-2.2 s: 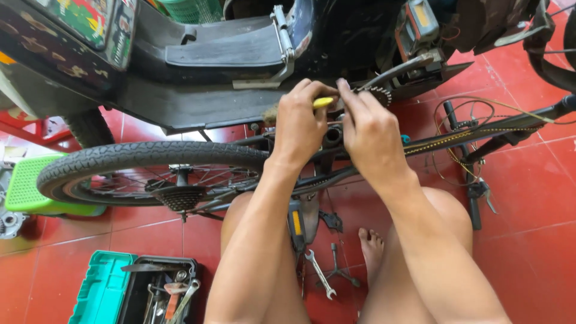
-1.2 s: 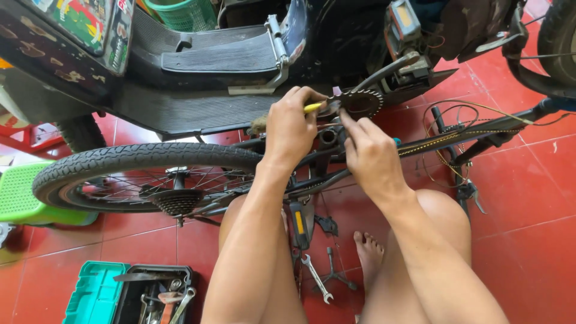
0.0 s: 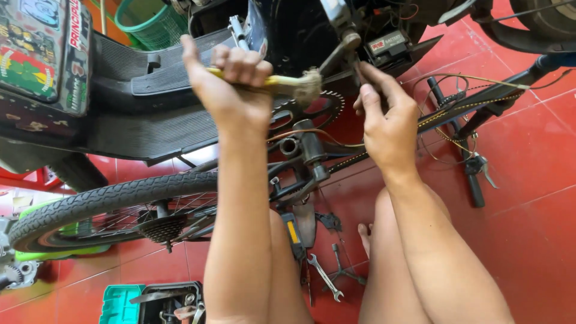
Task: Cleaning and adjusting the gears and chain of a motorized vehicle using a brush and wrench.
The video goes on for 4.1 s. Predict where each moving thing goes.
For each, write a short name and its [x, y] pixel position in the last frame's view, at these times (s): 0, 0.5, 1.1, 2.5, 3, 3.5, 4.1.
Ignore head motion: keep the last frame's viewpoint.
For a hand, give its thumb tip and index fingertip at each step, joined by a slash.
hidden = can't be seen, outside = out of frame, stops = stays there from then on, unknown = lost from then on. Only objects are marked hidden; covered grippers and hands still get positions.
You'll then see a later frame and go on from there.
yellow-handled brush: [273, 81] [214, 107] [257, 222] [266, 249] stops
silver open-end wrench: [326, 277] [326, 277] [326, 277] [326, 277] [342, 279] [469, 295] hidden
left hand: [179, 43]/[215, 73] [82, 81]/[146, 102] [237, 204]/[262, 198] [305, 243]/[304, 242] [311, 227]/[308, 229] [317, 266]/[339, 250] [334, 293]/[349, 262]
right hand: [367, 91]/[362, 67] [382, 82]/[380, 59] [317, 183]/[308, 173] [327, 252]/[330, 249] [342, 225]/[347, 235] [412, 187]/[398, 163] outside/[536, 98]

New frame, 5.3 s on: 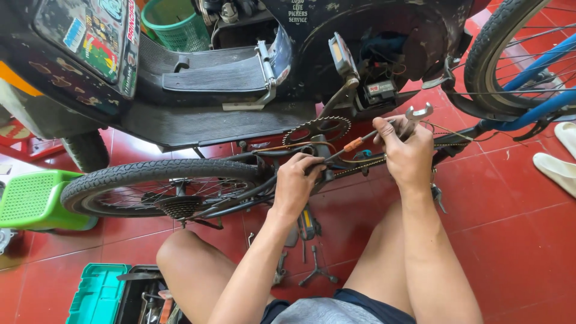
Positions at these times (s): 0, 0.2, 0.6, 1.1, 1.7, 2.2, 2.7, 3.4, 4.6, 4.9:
silver open-end wrench: [405, 128] [405, 129] [405, 128] [404, 124] [400, 124] [437, 113] [546, 108] [460, 119] [425, 150] [444, 184]
orange-handled screwdriver: [353, 145] [352, 144] [353, 143] [353, 144] [353, 142] [352, 138] [349, 140] [354, 139] [329, 135] [308, 165]
left hand: [324, 166]/[325, 160] [323, 165]/[323, 159] [322, 165]/[321, 158] [321, 166]/[322, 160] [322, 166]/[321, 161] [345, 147]/[344, 150] [346, 148]/[343, 152] [343, 150]/[344, 151] [327, 143]/[332, 149] [318, 169]/[315, 157]
right hand: [376, 118]/[377, 127] [376, 119]/[377, 129] [377, 116]/[379, 128] [374, 116]/[377, 128] [373, 115]/[376, 128] [440, 115]/[442, 101] [516, 118]/[553, 107] [466, 144]/[470, 122] [433, 172]/[432, 152] [422, 194]/[426, 181]

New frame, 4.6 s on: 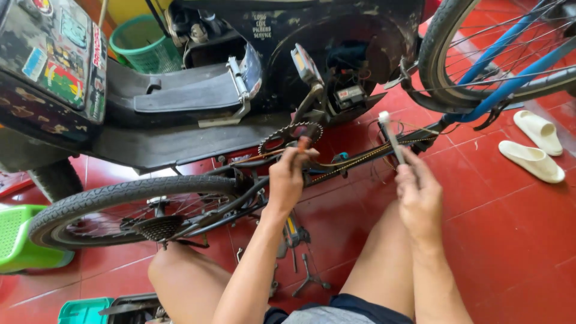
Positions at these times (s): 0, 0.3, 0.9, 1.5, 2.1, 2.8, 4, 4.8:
silver open-end wrench: [396, 148] [419, 180] [363, 193] [405, 182] [387, 190] [363, 218] [373, 223] [376, 224]
orange-handled screwdriver: [303, 144] [287, 175] [289, 180] [361, 182] [345, 185] [334, 199] [343, 202] [347, 204]
left hand: [302, 152]/[308, 157] [297, 178]/[293, 167] [295, 187]/[298, 173] [305, 187]/[300, 167] [304, 193]/[297, 172] [291, 177]/[293, 182] [299, 190]/[294, 175] [315, 207]/[294, 178]
right hand: [407, 169]/[403, 150] [400, 192]/[402, 179] [355, 201]/[350, 194] [382, 177]/[377, 178] [359, 187]/[360, 189] [342, 214]/[343, 213] [354, 216]/[353, 213] [359, 216]/[357, 214]

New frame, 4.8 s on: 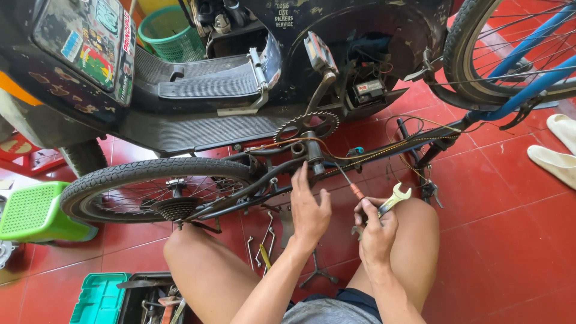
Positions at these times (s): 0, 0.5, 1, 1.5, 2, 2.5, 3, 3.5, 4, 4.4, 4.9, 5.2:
silver open-end wrench: [383, 208] [386, 205] [386, 208] [384, 206] [359, 234] [287, 220] [294, 222] [284, 223] [284, 223] [284, 223] [284, 223] hidden
orange-handled screwdriver: [356, 192] [355, 192] [354, 192] [353, 189] [334, 213] hidden hidden hidden hidden hidden hidden hidden
Y-shaped socket wrench: [318, 271] [318, 271] [318, 271] [318, 271] [318, 271] [314, 251] [311, 240] [310, 233] [317, 203] [316, 199] [317, 187] [316, 189]
bicycle crankset with chainring and pedals: [307, 131] [307, 131] [307, 131] [307, 131] [307, 131] [307, 131] [307, 131] [307, 131] [307, 131] [307, 131] [292, 140] [287, 139]
left hand: [324, 193]/[305, 164] [322, 197]/[307, 179] [313, 198]/[299, 180] [321, 196]/[301, 168] [316, 195]/[320, 185] [290, 210]/[287, 207] [293, 219]/[290, 217] [290, 229]/[287, 228] [288, 229]/[284, 223] [290, 211]/[289, 202] [296, 180]/[295, 171] [296, 173]/[299, 169]
right hand: [367, 204]/[365, 202] [366, 203]/[364, 200] [366, 203]/[364, 200] [365, 201]/[362, 198] [344, 225]/[344, 223] [295, 236]/[300, 219] [298, 233]/[302, 235] [305, 224]/[310, 221] [317, 201]/[314, 201] [311, 188]/[307, 184] [314, 173]/[305, 168] [314, 175]/[302, 170]

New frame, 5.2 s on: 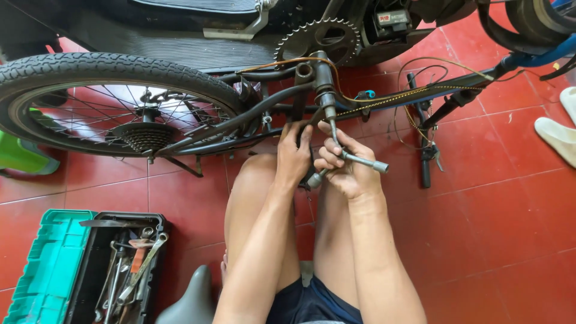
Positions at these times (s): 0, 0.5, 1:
Y-shaped socket wrench: [341, 154] [329, 151] [325, 147]
bicycle crankset with chainring and pedals: [318, 49] [303, 43] [298, 41]
right hand: [341, 132]/[321, 122] [335, 126]/[316, 117] [331, 117]/[319, 121]

